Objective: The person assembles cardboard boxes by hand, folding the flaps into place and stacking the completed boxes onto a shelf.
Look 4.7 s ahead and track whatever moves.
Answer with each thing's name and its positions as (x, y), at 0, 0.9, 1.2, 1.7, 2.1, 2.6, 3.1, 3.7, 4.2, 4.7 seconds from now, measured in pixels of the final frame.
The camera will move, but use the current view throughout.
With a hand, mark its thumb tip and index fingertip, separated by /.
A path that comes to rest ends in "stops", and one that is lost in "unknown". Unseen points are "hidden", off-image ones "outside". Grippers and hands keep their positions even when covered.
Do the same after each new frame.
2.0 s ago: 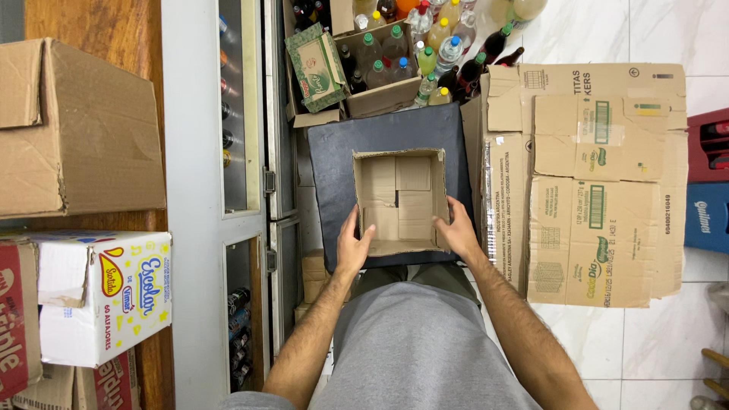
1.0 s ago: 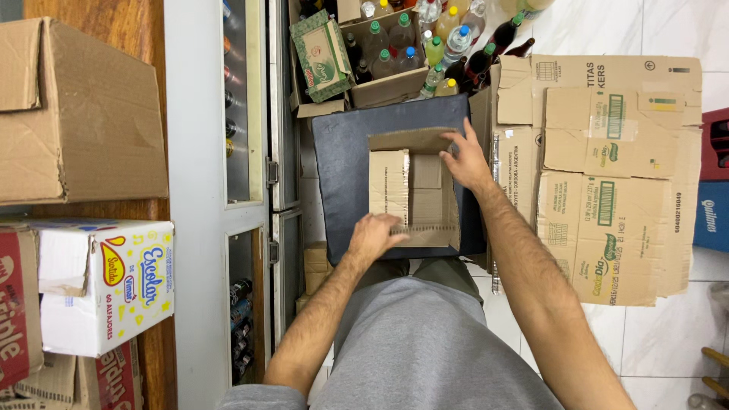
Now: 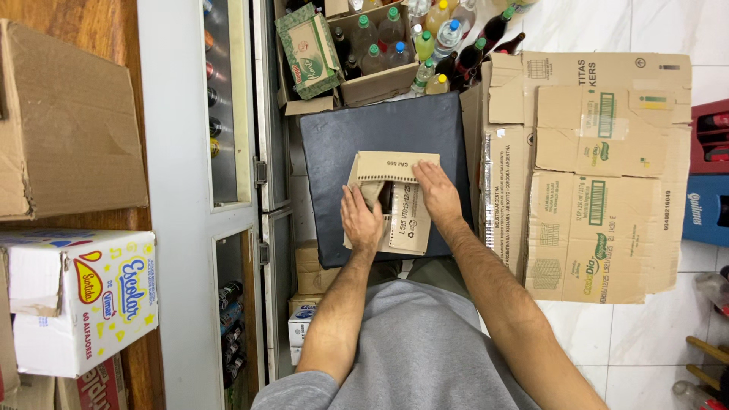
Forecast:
small cardboard box with red 'triple' side: (393, 203) (395, 204) (394, 194) (365, 164) (218, 168) outside outside outside outside hidden
left hand: (376, 203)/(354, 184) (380, 224)/(351, 204) (379, 230)/(353, 210) (360, 278)/(320, 243) (222, 399)/(186, 350) outside outside (36, 352)/outside (422, 195)/(409, 170) (545, 211)/(527, 187)
right hand: (421, 178)/(412, 166) (419, 212)/(434, 199) (427, 221)/(439, 195) (452, 211)/(434, 171) (342, 281)/(314, 220) outside outside (39, 305)/outside (473, 200)/(481, 154) (623, 202)/(639, 178)

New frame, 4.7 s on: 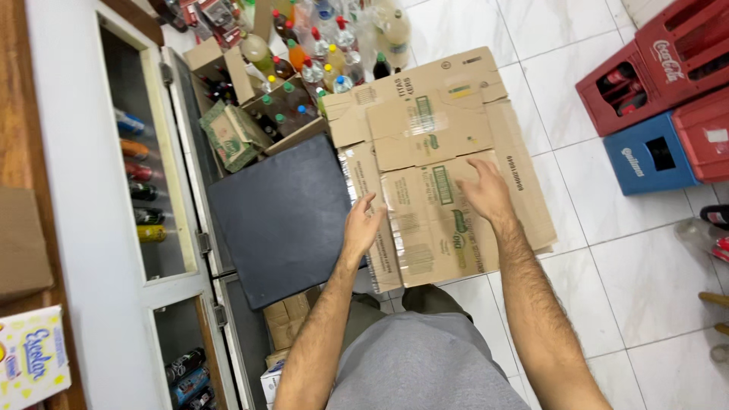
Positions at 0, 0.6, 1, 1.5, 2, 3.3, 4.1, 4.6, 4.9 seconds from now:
medium cardboard box with green print: (439, 191) (429, 190) (374, 209) (282, 248) (263, 249) (266, 228) (271, 240) stops
left hand: (386, 208)/(375, 194) (386, 213)/(374, 204) (335, 235)/(314, 226) (264, 254)/(237, 222) (232, 262)/(218, 238) (288, 265)/(280, 246) (267, 228)/(236, 218) (224, 241)/(215, 237) (248, 235)/(229, 232)
right hand: (456, 182)/(468, 158) (479, 202)/(492, 186) (406, 217)/(406, 205) (244, 236)/(246, 221) (278, 194)/(272, 187) (280, 158)/(262, 154) (291, 184)/(285, 179) (305, 186)/(296, 184) (300, 197)/(292, 188)

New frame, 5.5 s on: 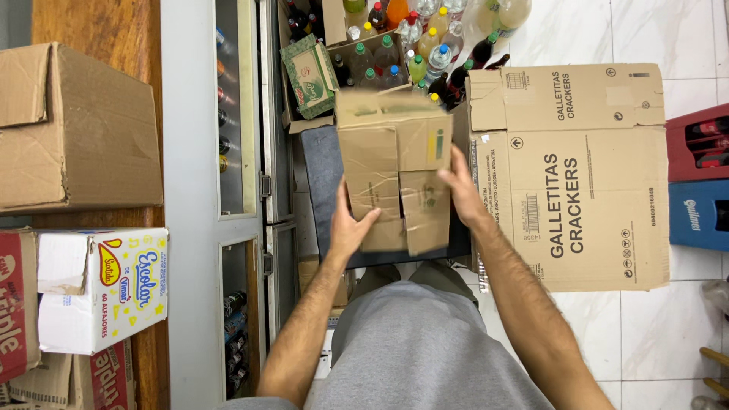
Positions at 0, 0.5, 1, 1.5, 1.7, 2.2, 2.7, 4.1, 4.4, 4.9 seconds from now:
medium cardboard box with green print: (395, 177) (392, 196) (394, 194) (406, 192) (401, 194) (389, 188) (389, 192) (392, 204) (394, 208) (392, 197)
left hand: (379, 214)/(343, 176) (381, 228)/(366, 206) (398, 267)/(399, 241) (397, 238)/(383, 235) (389, 227)/(382, 208) (387, 211)/(367, 181) (388, 216)/(369, 181) (385, 202)/(355, 187) (379, 238)/(357, 218) (378, 237)/(349, 214)
right hand: (434, 166)/(444, 140) (436, 210)/(440, 193) (436, 214)/(439, 195) (451, 212)/(455, 196) (440, 214)/(444, 198) (414, 152)/(414, 144) (397, 132)/(402, 123) (413, 178)/(417, 159) (422, 210)/(435, 200) (432, 221)/(435, 190)

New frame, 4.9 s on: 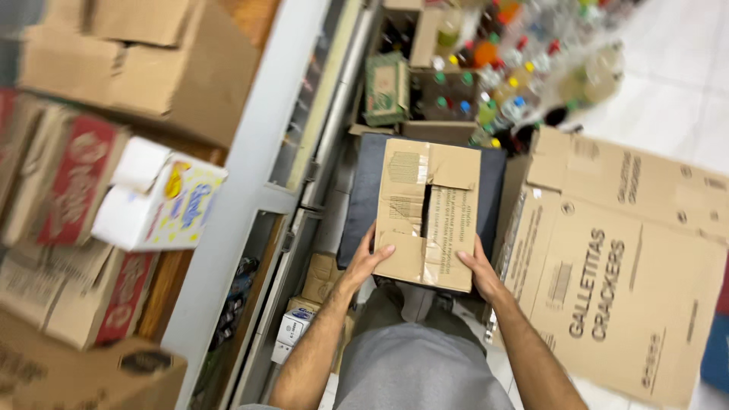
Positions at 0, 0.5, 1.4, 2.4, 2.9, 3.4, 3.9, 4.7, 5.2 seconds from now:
medium cardboard box with green print: (427, 213) (348, 246) outside outside outside hidden hidden hidden hidden
large 'Galletitas Crackers' cardboard box: (615, 268) (615, 268) (615, 268) (615, 268) (615, 268) (615, 268) (598, 266) (596, 278) (490, 215)
left hand: (402, 244)/(381, 216) (321, 317)/(292, 272) outside outside (255, 156)/(212, 101) (529, 253)/(516, 223) (518, 281)/(496, 253) (442, 231)/(433, 231) (406, 211)/(398, 201)
right hand: (457, 250)/(469, 223) (467, 306)/(421, 214) outside outside (277, 139)/(265, 74) (623, 253)/(648, 232) (652, 332)/(675, 331) (713, 345)/(703, 332) (442, 264)/(443, 262)

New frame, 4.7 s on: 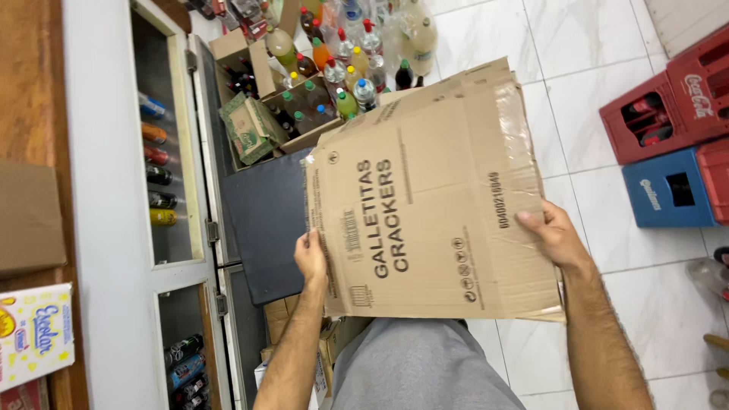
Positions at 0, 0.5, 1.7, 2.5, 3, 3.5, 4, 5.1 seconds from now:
large 'Galletitas Crackers' cardboard box: (427, 205) (277, 205) (223, 247) (244, 233) (234, 237) (243, 221) (260, 226) (264, 223)
left hand: (313, 228)/(312, 232) (227, 236)/(239, 227) (160, 242)/(143, 213) (219, 267)/(174, 217) (227, 395)/(262, 321) (251, 268)/(203, 229) (233, 210)/(188, 181) (232, 362)/(237, 269)
right hand: (518, 214)/(512, 206) (234, 270)/(245, 267) (312, 293)/(294, 275) (246, 114)/(234, 102) (246, 112)/(228, 102) (206, 113)/(225, 85) (248, 127)/(246, 122) (236, 156)/(249, 135)

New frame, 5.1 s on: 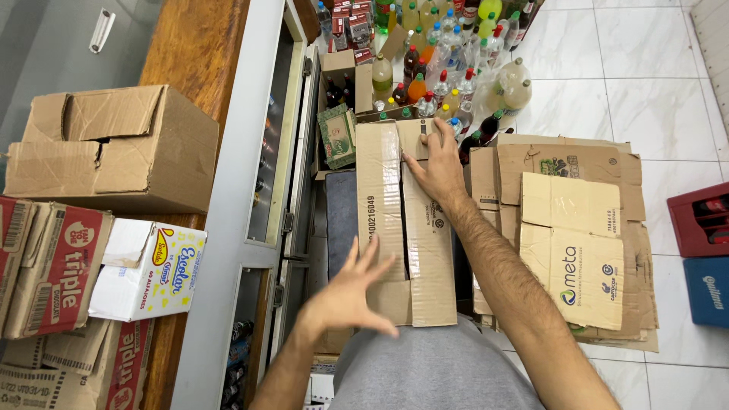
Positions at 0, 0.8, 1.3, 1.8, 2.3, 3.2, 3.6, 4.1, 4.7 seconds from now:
large 'Galletitas Crackers' cardboard box: (406, 222) (394, 195) (407, 182) (410, 222) (416, 213) (409, 223) (409, 224) (411, 220) (350, 102)
left hand: (398, 344)/(396, 257) (400, 257)/(352, 207) (358, 241)/(361, 214) (394, 249)/(360, 208) (418, 319)/(420, 293) (395, 212)/(373, 189) (401, 208)/(380, 193) (381, 296)/(371, 261) (363, 218)/(325, 187)
right hand: (405, 155)/(423, 140) (417, 177)/(435, 154) (456, 191)/(455, 176) (469, 215)/(458, 193) (452, 241)/(457, 202) (417, 150)/(415, 144) (417, 172)/(415, 158) (461, 285)/(454, 265) (447, 171)/(422, 145)

